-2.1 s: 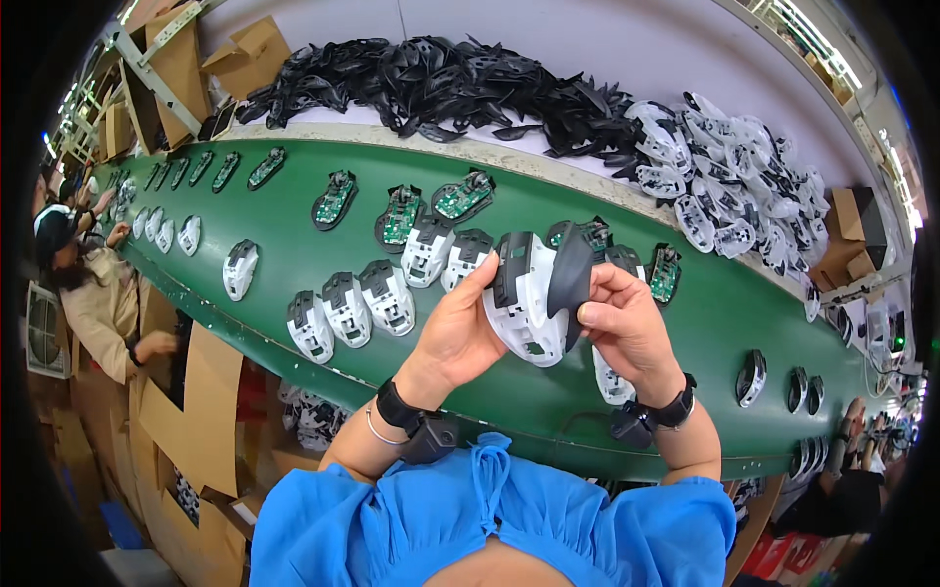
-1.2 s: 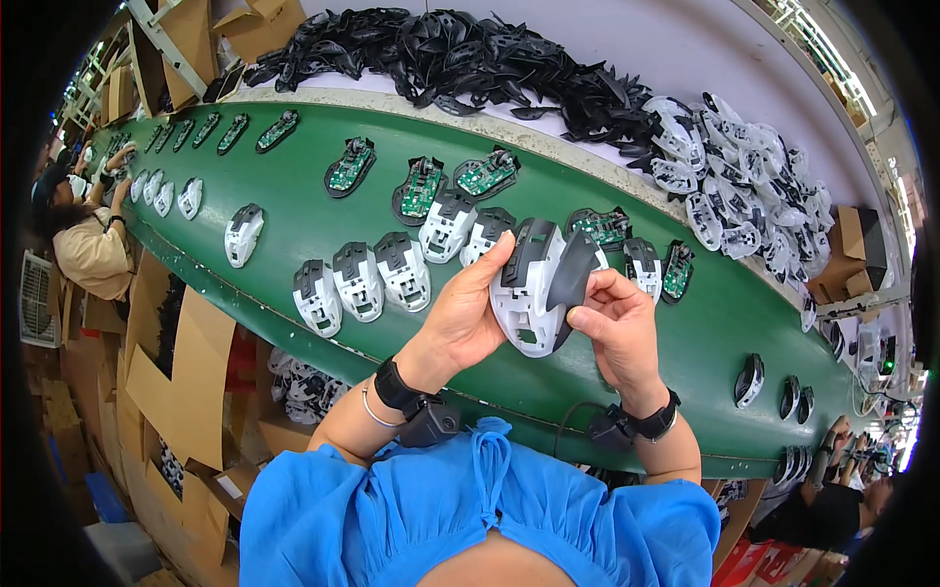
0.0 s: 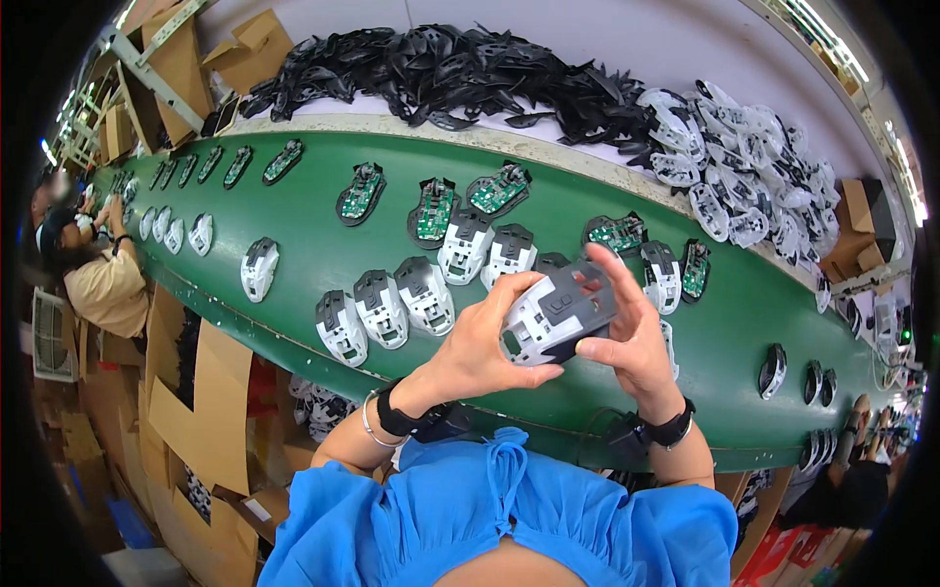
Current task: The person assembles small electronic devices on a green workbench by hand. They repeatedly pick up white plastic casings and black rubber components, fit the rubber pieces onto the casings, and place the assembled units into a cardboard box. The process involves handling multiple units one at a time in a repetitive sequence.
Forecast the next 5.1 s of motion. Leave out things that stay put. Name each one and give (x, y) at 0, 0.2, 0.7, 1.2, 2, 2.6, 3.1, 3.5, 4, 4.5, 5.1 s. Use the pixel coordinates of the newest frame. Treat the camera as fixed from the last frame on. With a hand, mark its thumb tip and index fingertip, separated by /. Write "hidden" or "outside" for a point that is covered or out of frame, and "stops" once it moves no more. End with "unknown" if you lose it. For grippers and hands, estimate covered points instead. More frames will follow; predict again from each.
white and black mouse casing: (557, 313) (560, 319) (560, 316) (541, 326) (536, 271) (505, 329) (509, 311) (490, 276) (477, 259) (495, 268) (487, 273)
black rubber side grip: (570, 346) (566, 355) (575, 353) (537, 366) hidden hidden hidden hidden hidden hidden hidden
black rubber side grip: hidden hidden hidden hidden hidden hidden (526, 127) (625, 243) (576, 248) (557, 260) (573, 261)
left hand: (555, 374)/(543, 276) (551, 385)/(553, 276) (545, 378)/(537, 277) (522, 388)/(527, 277) (469, 276)/(508, 251) (513, 317)/(538, 304) (510, 301)/(539, 290) (468, 267)/(510, 246) (474, 262)/(468, 208) (512, 285)/(480, 211) (491, 276)/(487, 211)
right hand: (577, 350)/(592, 251) (585, 355)/(587, 261) (593, 356)/(590, 258) (521, 377)/(570, 276) (520, 316)/(539, 250) (555, 133)/(554, 127) (543, 150)/(544, 117) (626, 253)/(613, 242) (559, 284)/(557, 257) (541, 298)/(548, 265) (553, 293)/(561, 268)

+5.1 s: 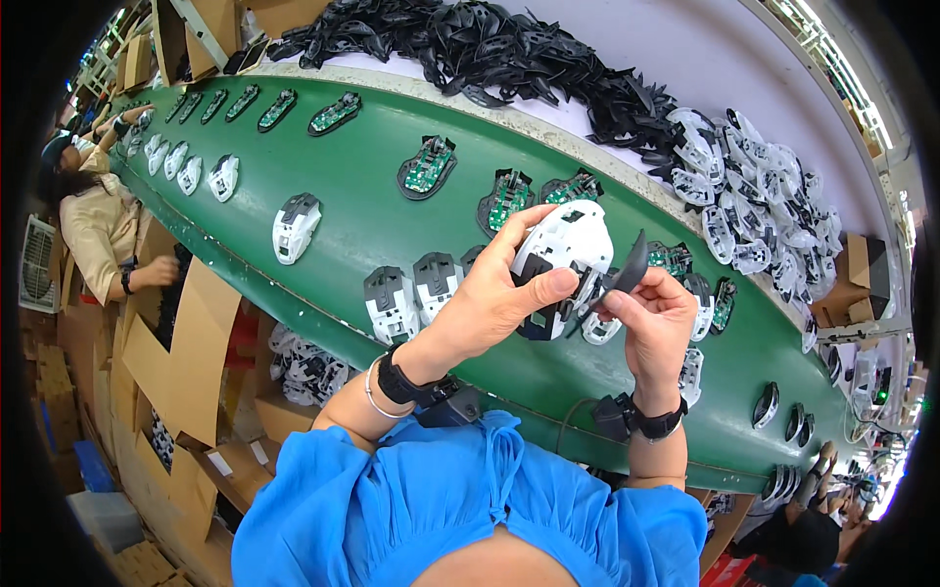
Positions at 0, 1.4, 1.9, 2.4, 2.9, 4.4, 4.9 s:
white and black mouse casing: (561, 269) (558, 289) (543, 304) (534, 312) (527, 332) (505, 353) (509, 357)
black rubber side grip: (629, 270) (565, 324) (546, 337) (535, 335) (510, 347) hidden hidden
left hand: (579, 274)/(559, 209) (541, 333)/(557, 249) (549, 338)/(552, 272) (522, 356)/(522, 286) (509, 379)/(513, 309) (497, 394)/(506, 324) (497, 397)/(497, 329)
right hand: (607, 296)/(616, 275) (591, 322)/(593, 236) (560, 325)/(562, 271) (565, 321)/(565, 273) (530, 364)/(531, 299) (512, 384)/(513, 324) (510, 395)/(519, 326)

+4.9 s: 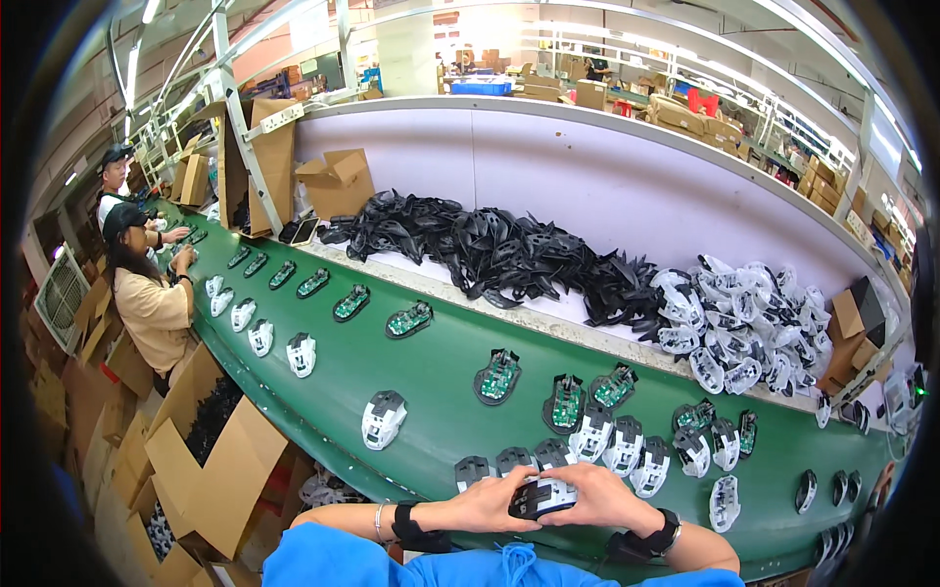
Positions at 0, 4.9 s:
left hand: (535, 527)/(532, 481) (167, 575)/(190, 580)
right hand: (546, 522)/(549, 475) (679, 452)/(693, 415)

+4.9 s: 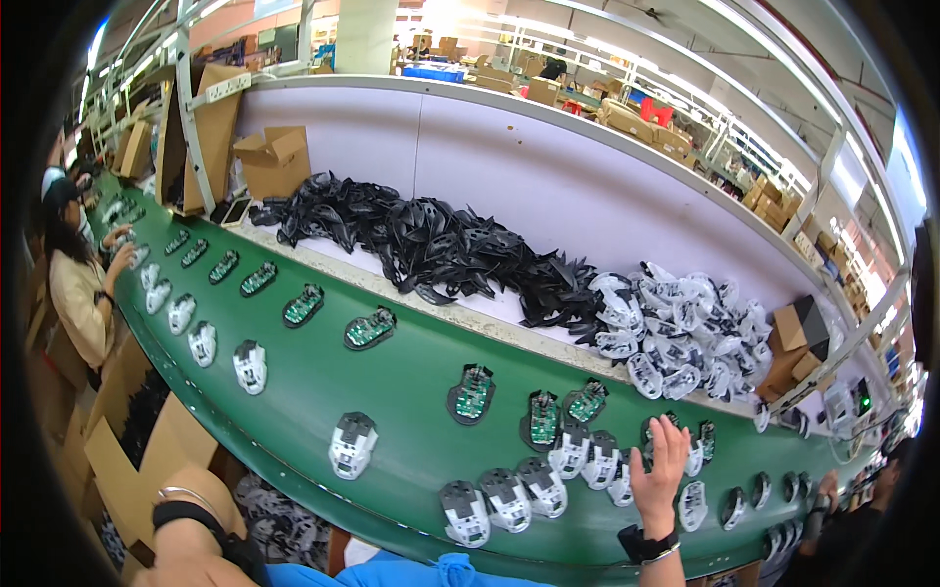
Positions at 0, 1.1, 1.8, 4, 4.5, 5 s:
white and black mouse casing: (464, 512) (464, 512) (464, 512) (487, 509) (486, 514) (455, 505)
white and black mouse casing: (601, 459) (601, 459) hidden (663, 442) (663, 440) (659, 434)
right hand: (639, 455)/(654, 423) (599, 481)/(630, 447) (617, 476)/(641, 454) (661, 467)/(683, 431) stops

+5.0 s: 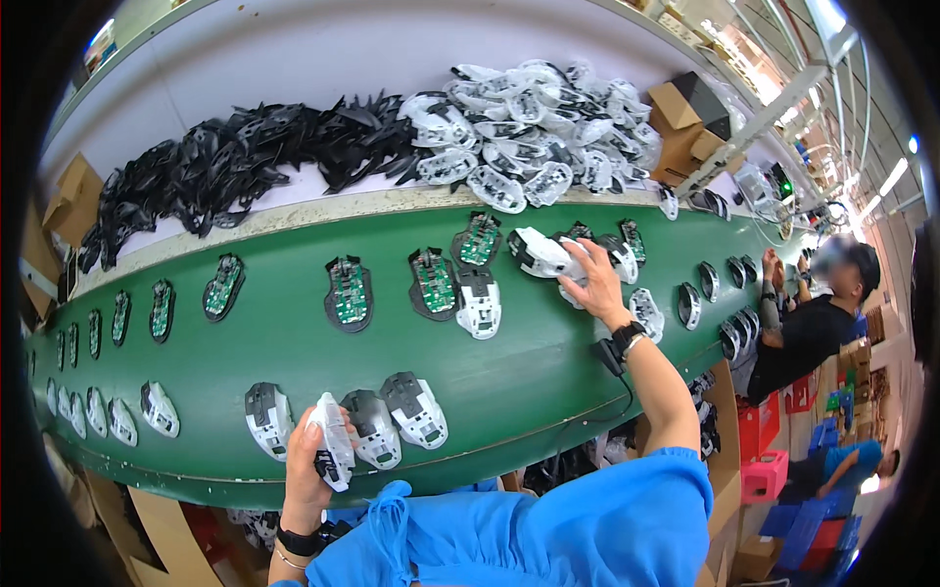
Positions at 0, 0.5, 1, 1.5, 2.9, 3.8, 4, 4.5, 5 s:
white and black mouse casing: (332, 440) (341, 436) (347, 437) (327, 439) (411, 413) (426, 405) (453, 360) (418, 370) (293, 578)
white and black mouse casing: (373, 429) (373, 429) (373, 429) (373, 429) (415, 449) (439, 458) (458, 425) (430, 447) outside
white and black mouse casing: (540, 252) (531, 282) (540, 306) (563, 288) (616, 303) (483, 406) (500, 377) (378, 491) (284, 562)
white and black mouse casing: (601, 254) (584, 249) (529, 269) (570, 254) (613, 271) (495, 362) (514, 332) (359, 480) (243, 572)
white and black mouse casing: (620, 258) (620, 258) (620, 258) (620, 258) (627, 306) (506, 419) (532, 402) (353, 549) (294, 582)
left hand: (313, 425)/(338, 410) (342, 423)/(348, 397) (356, 432)/(367, 409) (308, 408)/(341, 407) (409, 365)/(435, 388) (409, 347)/(443, 361) (435, 313)/(466, 334) (358, 340)/(395, 328) outside/(261, 580)
right hand: (561, 280)/(568, 242) (579, 274)/(595, 232) (528, 302)/(545, 246) (564, 274)/(591, 234) (617, 301)/(623, 251) (490, 397)/(511, 340) (503, 371)/(527, 317) (497, 363)/(505, 290) (272, 567)/(228, 537)

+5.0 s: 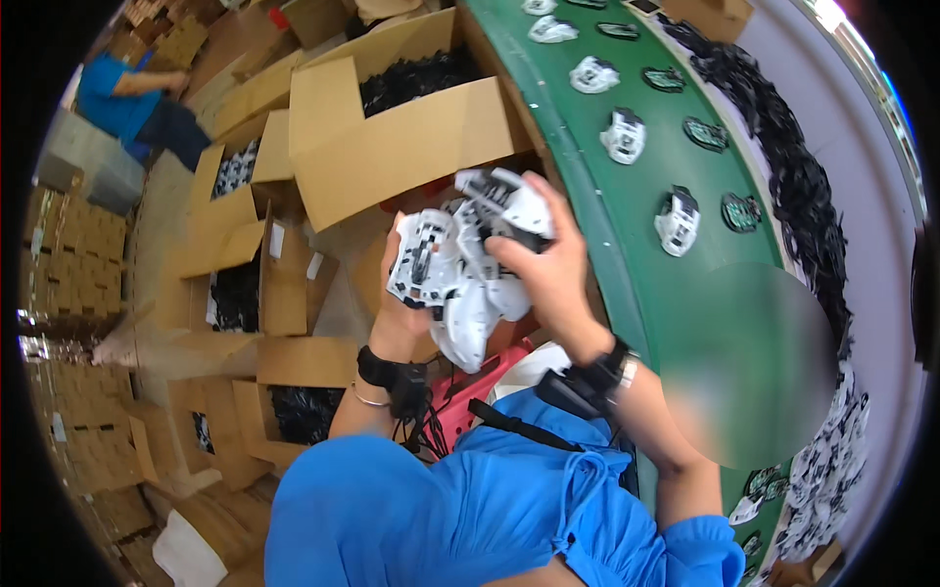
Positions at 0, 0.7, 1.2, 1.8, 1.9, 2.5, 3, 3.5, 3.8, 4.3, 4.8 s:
white and black mouse casing: (425, 260) (472, 221) hidden hidden hidden hidden hidden hidden hidden hidden hidden
white and black mouse casing: (463, 326) (486, 246) hidden hidden hidden hidden hidden hidden hidden hidden hidden
white and black mouse casing: (492, 264) (518, 222) hidden hidden hidden hidden hidden hidden hidden hidden hidden
white and black mouse casing: outside outside outside outside outside (806, 586) (803, 523) (831, 504) (761, 362) (491, 285) hidden
white and black mouse casing: (842, 494) (842, 494) (842, 494) (842, 494) (842, 494) (842, 494) (794, 526) (825, 500) (714, 405) (485, 301) hidden
white and black mouse casing: (862, 399) (862, 399) (862, 399) (862, 399) (862, 399) (862, 399) (767, 430) (758, 409) (702, 346) (470, 299) hidden
left hand: (399, 225)/(444, 220) (455, 198)/(479, 206) (454, 239)/(439, 237) (473, 251)/(471, 252) (483, 238)/(482, 241) (550, 241)/(557, 227) (688, 439)/(723, 406) (679, 416)/(708, 366) (605, 318)/(634, 296) (462, 295)/(486, 292) (462, 264)/(460, 259)
right hand: (501, 250)/(530, 187) (529, 201)/(548, 206) (526, 354)/(526, 305) (722, 568)/(725, 580) outside (734, 570)/(736, 567) (738, 516)/(756, 528) (758, 522)/(769, 515) (690, 430)/(725, 375) (488, 301)/(493, 290) (466, 309)/(472, 268)

